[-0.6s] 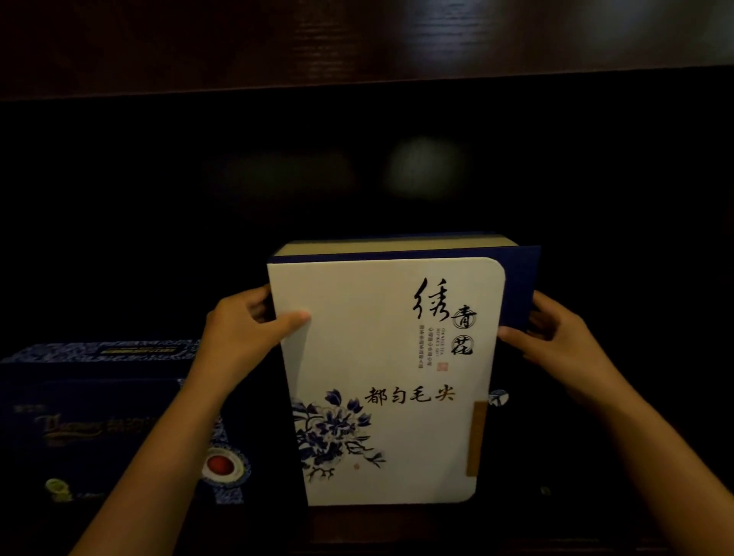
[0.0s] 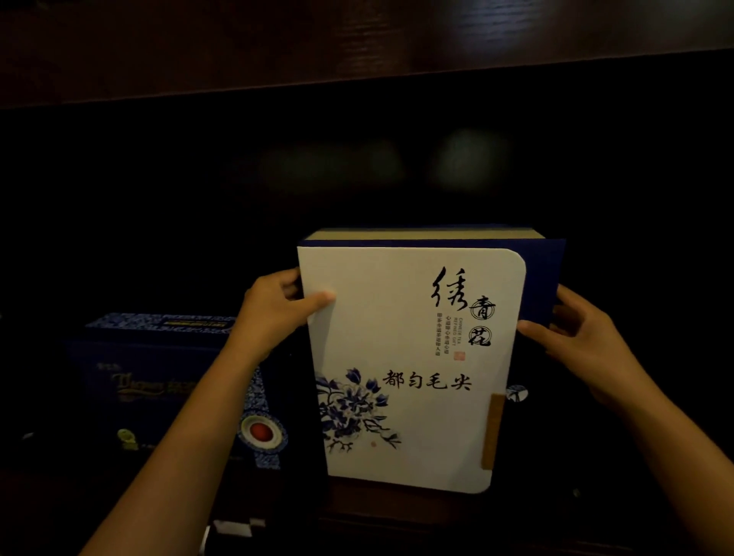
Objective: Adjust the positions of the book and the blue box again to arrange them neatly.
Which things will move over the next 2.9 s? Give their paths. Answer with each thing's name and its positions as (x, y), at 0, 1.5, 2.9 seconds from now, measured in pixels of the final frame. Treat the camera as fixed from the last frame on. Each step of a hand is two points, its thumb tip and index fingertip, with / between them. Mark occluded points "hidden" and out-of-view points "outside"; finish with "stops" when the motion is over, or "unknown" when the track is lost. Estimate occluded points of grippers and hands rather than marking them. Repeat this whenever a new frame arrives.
white and blue floral book-style box: (419, 359) (405, 352) (405, 352)
dark blue patterned box: (172, 392) (202, 385) (214, 388)
left hand: (330, 294)/(316, 263) (138, 364)/(161, 302) (154, 364)/(178, 306)
right hand: (512, 320)/(529, 274) (226, 372)/(231, 315) (240, 367)/(247, 318)

